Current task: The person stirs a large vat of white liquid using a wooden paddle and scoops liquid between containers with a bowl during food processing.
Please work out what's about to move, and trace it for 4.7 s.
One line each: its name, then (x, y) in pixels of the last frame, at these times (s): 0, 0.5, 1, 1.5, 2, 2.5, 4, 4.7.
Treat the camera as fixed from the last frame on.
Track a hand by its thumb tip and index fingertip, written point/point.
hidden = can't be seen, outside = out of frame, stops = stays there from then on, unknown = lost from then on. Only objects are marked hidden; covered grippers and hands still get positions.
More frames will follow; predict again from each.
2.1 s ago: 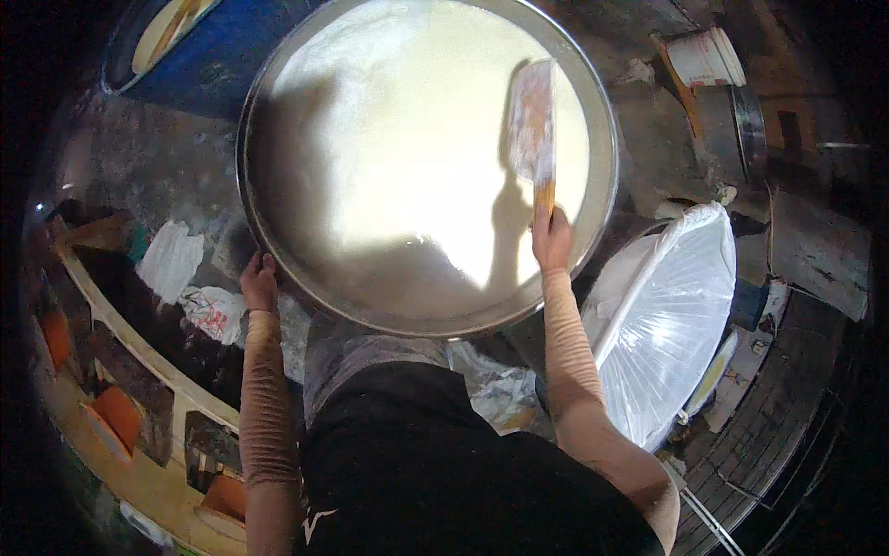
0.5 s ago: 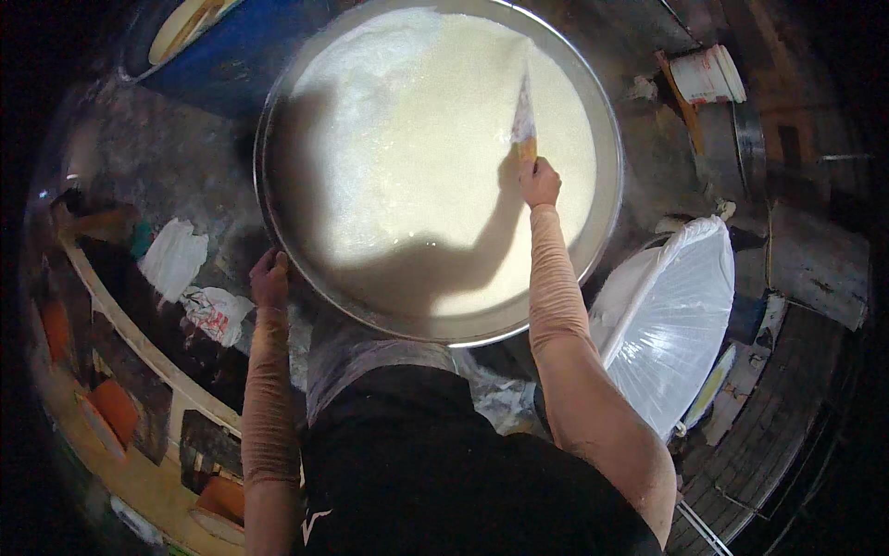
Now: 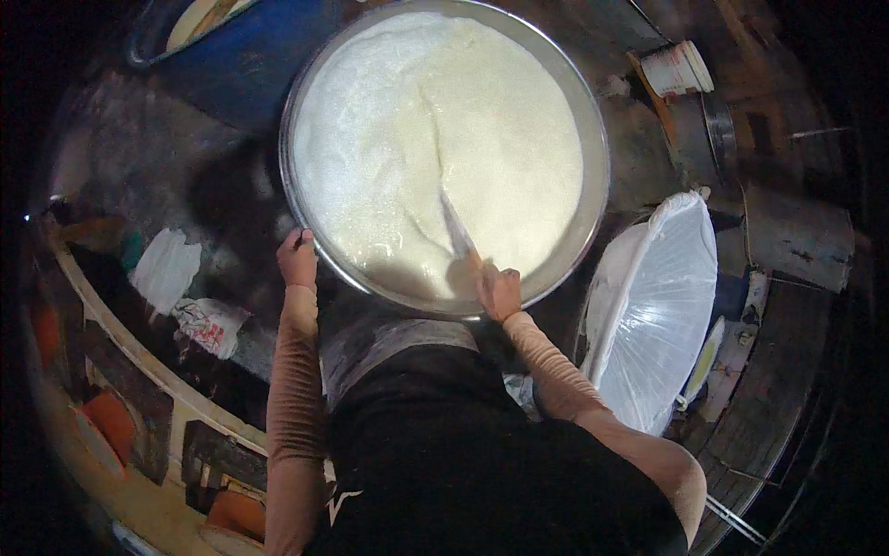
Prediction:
wooden stirring paddle: (463, 242) (518, 195) (495, 145) (442, 260) (542, 161) (489, 165) (428, 251) (507, 194)
left hand: (308, 230)/(307, 228) (294, 243)/(288, 239) (294, 237)/(292, 233) (304, 231)/(305, 229) (286, 248)/(277, 244) (293, 244)/(296, 241) (258, 265)/(261, 264) (250, 281)/(250, 281)
right hand: (481, 273)/(488, 272) (550, 257)/(546, 267) (498, 176)/(502, 183) (479, 301)/(489, 302) (551, 216)/(547, 225) (488, 205)/(496, 208) (429, 290)/(435, 290) (501, 243)/(500, 248)

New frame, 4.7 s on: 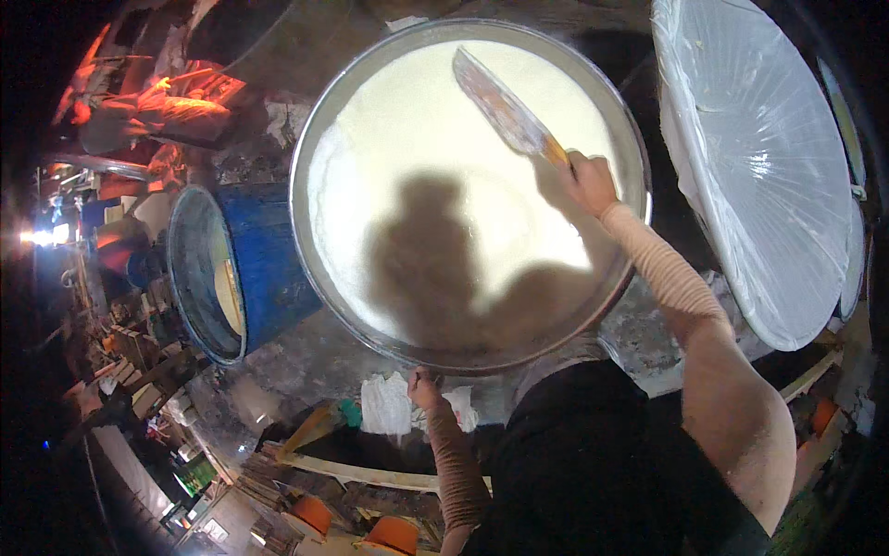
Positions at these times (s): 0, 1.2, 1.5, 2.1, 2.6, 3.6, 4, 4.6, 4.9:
wooden stirring paddle: (517, 121) (531, 150) (447, 122) (539, 285) (524, 141) (535, 212) (523, 129) (433, 95) (472, 164)
left hand: (420, 366)/(422, 365) (421, 367)/(423, 363) (418, 366)/(423, 366) (422, 356)/(426, 352) (421, 370)/(425, 367) (421, 293)/(419, 292) (415, 301)/(412, 300) stops
right hand: (560, 163)/(568, 165) (597, 197)/(604, 201) (488, 149)/(501, 145) (587, 296)/(590, 284) (588, 180)/(596, 183) (588, 210)/(598, 196) (605, 127)/(611, 138) (480, 111)/(497, 108) (526, 178)/(541, 173)

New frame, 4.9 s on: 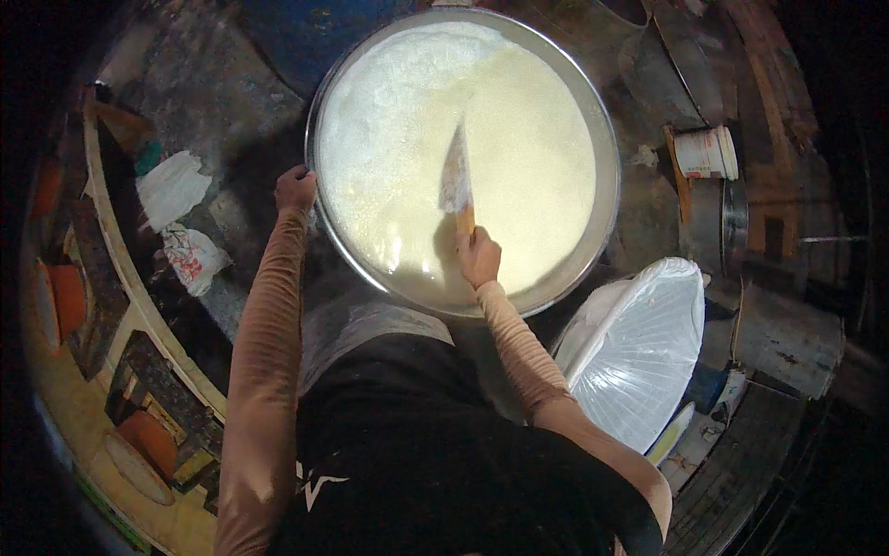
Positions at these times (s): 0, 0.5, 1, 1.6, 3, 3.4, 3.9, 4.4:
wooden stirring paddle: (458, 183) (452, 267) (550, 131) (469, 160) (515, 114) (458, 171) (426, 254) (541, 155)
right hand: (464, 232)/(471, 242) (510, 307)/(510, 316) (538, 170)/(537, 179) (471, 198)/(477, 212) (511, 149)/(515, 160) (462, 212)/(470, 224) (462, 300)/(467, 287) (542, 204)/(536, 215)

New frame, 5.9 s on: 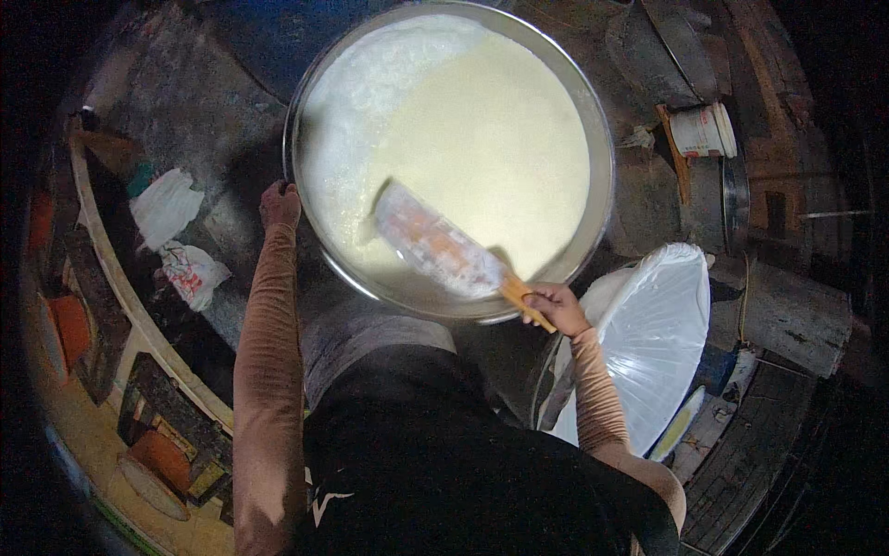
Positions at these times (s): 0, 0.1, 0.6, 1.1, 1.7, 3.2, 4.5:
wooden stirring paddle: (457, 257) (491, 215) (523, 122) (446, 201) (449, 255) (426, 257) (434, 192)
right hand: (526, 295)/(520, 298) (544, 273)/(537, 279) (521, 155)/(524, 167) (453, 244)/(463, 249) (514, 299)/(511, 307) (469, 297)/(469, 286) (439, 237)/(448, 243)

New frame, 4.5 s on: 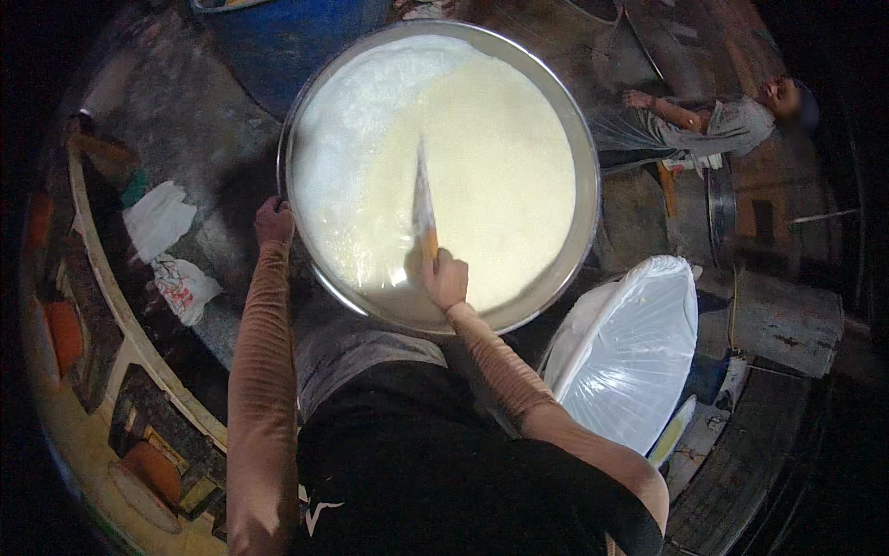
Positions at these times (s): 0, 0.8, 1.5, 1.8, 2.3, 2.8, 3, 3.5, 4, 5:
wooden stirring paddle: (425, 211) (518, 169) (450, 182) (416, 232) (454, 240) (502, 123) (473, 133) (422, 214) (421, 278) (447, 164)
right hand: (430, 256)/(439, 261) (520, 226)/(515, 231) (447, 224)/(456, 232) (430, 284)/(440, 281) (508, 293)/(503, 298) (497, 163)/(501, 172) (470, 173)/(476, 186) (430, 262)/(441, 261) (486, 320)/(486, 322) (451, 201)/(459, 210)

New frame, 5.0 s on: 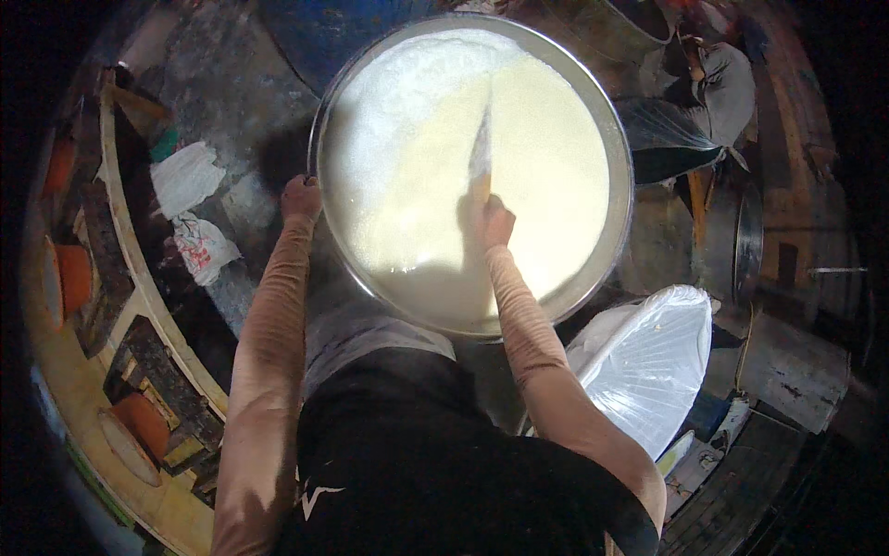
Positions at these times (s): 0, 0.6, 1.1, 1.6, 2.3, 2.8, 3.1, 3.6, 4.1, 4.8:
wooden stirring paddle: (481, 160) (426, 260) (540, 163) (500, 132) (422, 253) (381, 292) (277, 337) (257, 338) (259, 335) (268, 334)
left hand: (313, 179)/(309, 182) (316, 177)/(313, 178) (311, 178)/(306, 181) (316, 180)/(313, 184) (299, 344)/(297, 353) (269, 329)/(279, 335) (259, 317)/(262, 320) (266, 348)/(264, 345) (256, 329)/(261, 329) (258, 333)/(263, 333)
right hand: (480, 198)/(486, 208) (452, 309)/(458, 307) (537, 222)/(531, 230) (495, 169)/(500, 177) (442, 292)/(450, 287) (454, 360)/(460, 330) (340, 401)/(343, 391) (283, 379)/(294, 388) (284, 376)/(294, 379) (290, 370)/(302, 384)

